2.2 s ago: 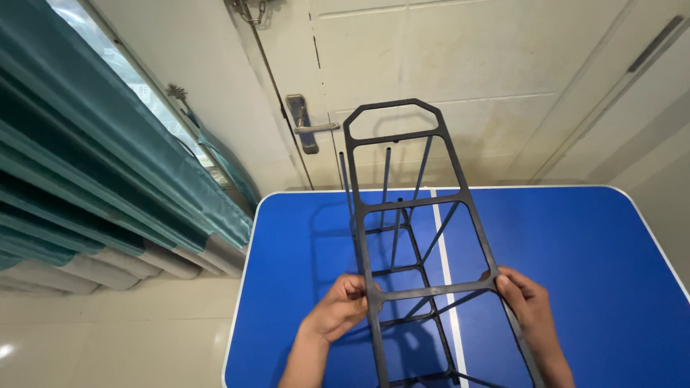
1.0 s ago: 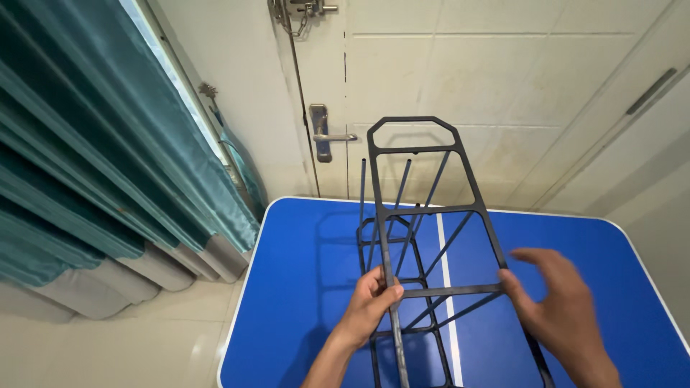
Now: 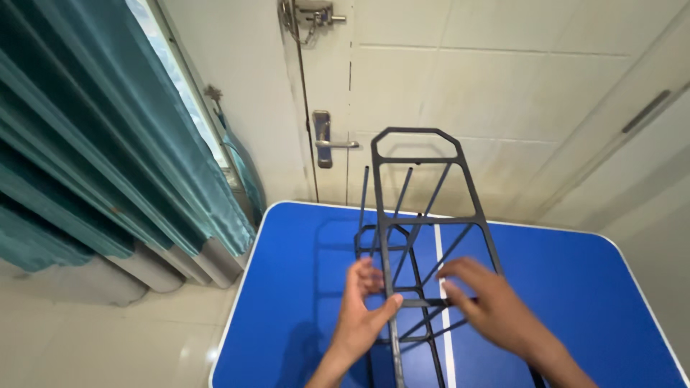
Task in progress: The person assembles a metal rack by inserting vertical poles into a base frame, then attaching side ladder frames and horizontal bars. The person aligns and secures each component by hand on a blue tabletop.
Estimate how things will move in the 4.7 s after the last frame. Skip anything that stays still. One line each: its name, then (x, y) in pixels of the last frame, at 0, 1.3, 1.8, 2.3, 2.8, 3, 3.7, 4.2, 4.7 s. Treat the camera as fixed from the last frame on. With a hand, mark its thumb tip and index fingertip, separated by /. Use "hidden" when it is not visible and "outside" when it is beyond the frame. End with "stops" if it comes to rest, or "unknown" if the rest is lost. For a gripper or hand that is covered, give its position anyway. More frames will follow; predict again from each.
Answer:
black-framed shoe rack with metal rods: (426, 278) (442, 281) (441, 284) (445, 281) (440, 278) (441, 281) (438, 278) stops
left hand: (401, 295)/(375, 259) (432, 315)/(403, 259) (453, 237)/(455, 215) (491, 223)/(501, 217) (485, 226)/(500, 219) (484, 229)/(497, 220) (485, 231)/(501, 220) (479, 234)/(496, 220) (474, 234)/(492, 217)
right hand: (444, 288)/(440, 275) (508, 258)/(510, 232) (487, 227)/(483, 211) (493, 228)/(481, 227) (493, 228)/(477, 226) (489, 229)/(474, 228) (488, 231)/(475, 223) (486, 230)/(471, 236) (482, 229)/(460, 228)

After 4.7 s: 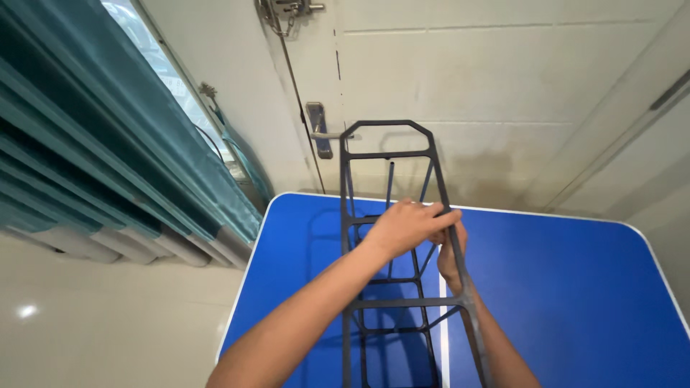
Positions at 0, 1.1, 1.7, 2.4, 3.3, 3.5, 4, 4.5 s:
black-framed shoe rack with metal rods: (399, 275) (392, 281) (393, 281) (412, 280) stops
left hand: (437, 231)/(454, 213) (421, 231)/(439, 215) (415, 231)/(449, 206) (411, 226)/(410, 218) (415, 227)/(414, 214) (418, 226)/(417, 212) (411, 221)/(417, 210) (407, 222)/(417, 210)
right hand: (453, 224)/(436, 222) (430, 234)/(415, 237) (434, 229)/(428, 235) (418, 258)/(417, 243) (418, 228)/(411, 234) (416, 227)/(410, 237) (411, 230)/(404, 231) (409, 237)/(404, 227)

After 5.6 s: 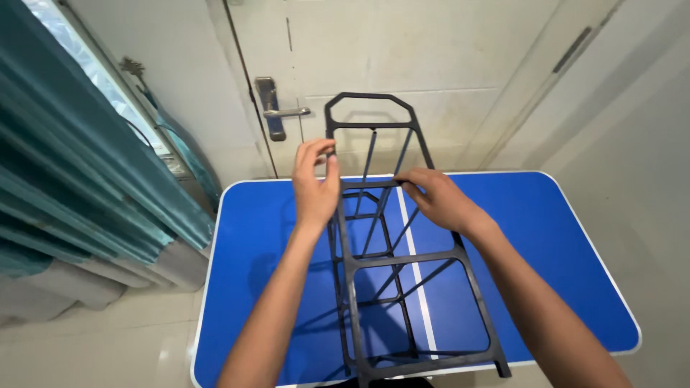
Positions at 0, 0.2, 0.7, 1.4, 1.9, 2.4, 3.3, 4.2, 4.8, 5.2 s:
left hand: (336, 159)/(337, 144) (339, 194)/(337, 173) (344, 195)/(347, 185) (346, 195)/(350, 184) (346, 196)/(350, 186) (332, 193)/(343, 187) (339, 198)/(349, 191) (344, 199)/(350, 190) (341, 188)/(343, 203) (345, 187)/(348, 199)
right hand: (401, 186)/(395, 178) (396, 184)/(392, 175) (351, 187)/(351, 182) (351, 191)/(349, 185) (350, 191)/(349, 187) (348, 193)/(347, 189) (350, 197)/(351, 192) (351, 195)/(350, 191) (353, 196)/(357, 194) (354, 198)/(349, 188)

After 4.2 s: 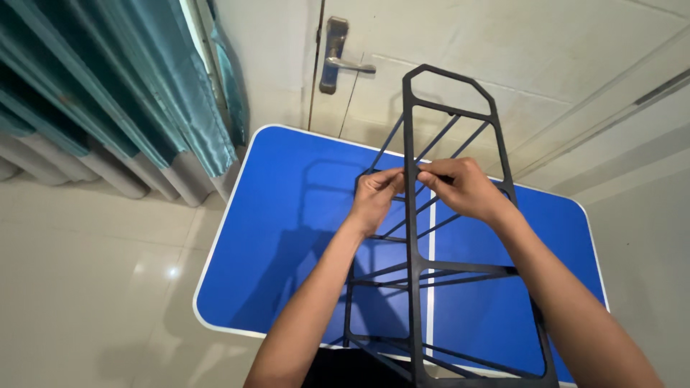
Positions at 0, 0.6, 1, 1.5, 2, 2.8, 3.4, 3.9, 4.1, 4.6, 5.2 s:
black-framed shoe rack with metal rods: (440, 246) (440, 243) (448, 244) (440, 230) (440, 223) (383, 211) (385, 222) (413, 228) (415, 228) (415, 231) (386, 233)
left hand: (401, 177)/(411, 169) (409, 166)/(404, 182) (411, 165)/(408, 179) (399, 165)/(393, 178) (416, 166)/(407, 180) (497, 305)/(490, 285) (499, 330)/(493, 298) (528, 305)/(544, 299) (524, 308)/(543, 305) (537, 316)/(549, 307) (537, 292)/(526, 262)
right hand: (420, 177)/(417, 172) (420, 179)/(423, 177) (423, 181)/(420, 169) (468, 207)/(466, 179) (437, 287)/(445, 216) (454, 312)/(461, 299) (474, 323)/(482, 307) (552, 314)/(563, 299) (556, 319)/(566, 305) (546, 316)/(558, 299) (542, 327)/(549, 305)

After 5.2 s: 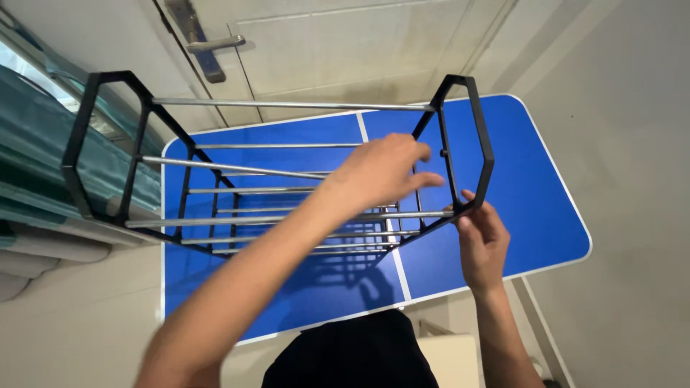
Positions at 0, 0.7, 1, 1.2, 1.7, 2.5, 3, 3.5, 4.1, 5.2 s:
black-framed shoe rack with metal rods: (293, 189) (305, 182) (307, 182) (306, 182) (304, 180) (300, 177) (302, 174) (304, 173) (304, 170) (300, 168)
left hand: (437, 186)/(423, 162) (384, 179)/(389, 173) (388, 166)/(397, 157) (392, 164)/(405, 152) (390, 164)/(407, 154) (390, 165)/(406, 156) (390, 162)/(398, 159) (391, 160)/(405, 156) (386, 158)/(416, 145) (423, 93)/(426, 89)
right hand: (465, 215)/(467, 192) (451, 163)/(447, 145) (456, 164)/(447, 147) (456, 164)/(449, 146) (460, 164)/(452, 141) (461, 161)/(451, 141) (455, 162)/(449, 140) (457, 161)/(451, 141) (452, 164)/(446, 143) (445, 95)/(443, 83)

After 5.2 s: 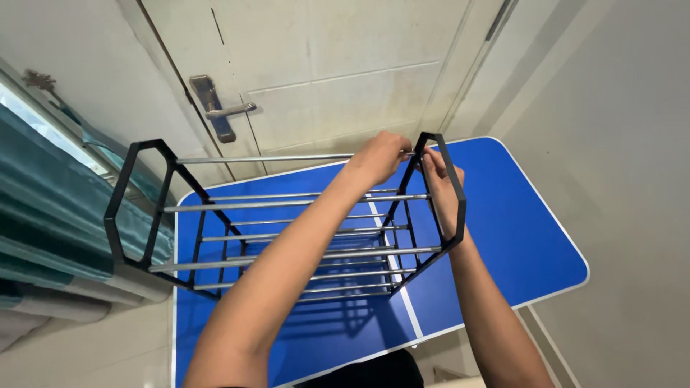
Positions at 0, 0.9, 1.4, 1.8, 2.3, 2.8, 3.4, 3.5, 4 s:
black-framed shoe rack with metal rods: (302, 228) (328, 232) (319, 226) (312, 226) (314, 222) (314, 225) (336, 237) (337, 236) (346, 238)
left hand: (406, 156)/(407, 152) (13, 223)/(38, 214) (168, 178)/(179, 155) (174, 186)/(181, 165) (190, 239)/(197, 222) (190, 270)/(196, 252) (230, 304)/(235, 291) (233, 312)/(236, 301) (238, 323)/(247, 312)
right hand: (425, 156)/(421, 147) (433, 137)/(422, 139) (443, 134)/(423, 123) (427, 144)/(415, 127) (440, 192)/(418, 178) (431, 216)/(410, 204) (430, 247)/(414, 235) (429, 250)/(413, 240) (423, 259)/(406, 258)

